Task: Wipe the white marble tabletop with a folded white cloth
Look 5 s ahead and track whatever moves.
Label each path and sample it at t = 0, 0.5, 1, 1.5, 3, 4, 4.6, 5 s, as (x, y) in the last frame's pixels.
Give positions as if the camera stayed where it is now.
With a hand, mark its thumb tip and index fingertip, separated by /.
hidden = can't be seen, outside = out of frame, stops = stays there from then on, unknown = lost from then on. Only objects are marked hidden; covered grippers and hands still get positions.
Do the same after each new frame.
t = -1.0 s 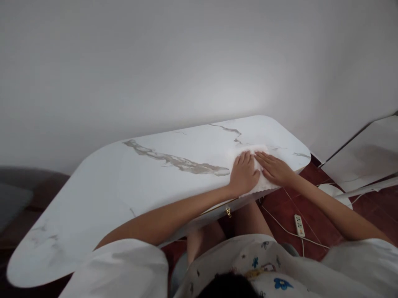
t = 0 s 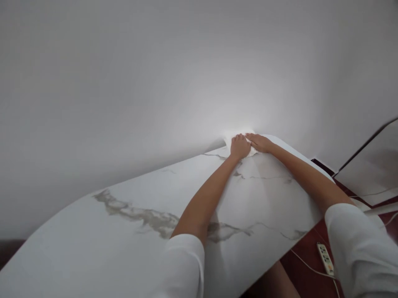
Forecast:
folded white cloth: (243, 142) (274, 160) (304, 167) (262, 139) outside (129, 182) (98, 297) (155, 250)
left hand: (248, 142)/(245, 137) (280, 159)/(275, 149) (312, 168)/(307, 156) (265, 139)/(264, 133) outside (130, 184)/(135, 172) (108, 291)/(107, 256) (160, 251)/(154, 225)
right hand: (249, 142)/(244, 136) (281, 160)/(276, 150) (315, 168)/(306, 156) (268, 139)/(265, 133) outside (131, 184)/(132, 172) (110, 297)/(107, 260) (166, 249)/(157, 225)

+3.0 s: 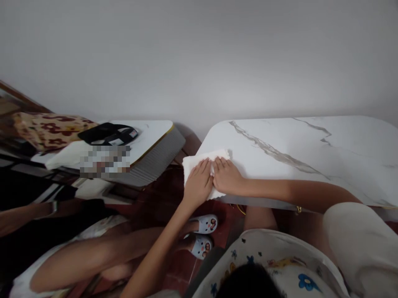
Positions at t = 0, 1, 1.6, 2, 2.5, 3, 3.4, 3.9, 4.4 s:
folded white cloth: (208, 173) (241, 120) (235, 160) (257, 156) (248, 123) (264, 126) (263, 165) (286, 153) (270, 122)
left hand: (209, 174)/(213, 160) (241, 122)/(243, 116) (239, 160)/(237, 148) (261, 157)/(258, 145) (250, 124)/(251, 118) (265, 129)/(267, 121) (266, 164)/(266, 150) (293, 155)/(292, 142) (272, 125)/(273, 117)
right hand: (212, 174)/(213, 161) (243, 121)/(244, 115) (241, 162)/(239, 148) (264, 158)/(260, 146) (252, 125)/(252, 117) (268, 130)/(268, 121) (269, 166)/(267, 151) (296, 156)/(292, 143) (275, 126)/(274, 117)

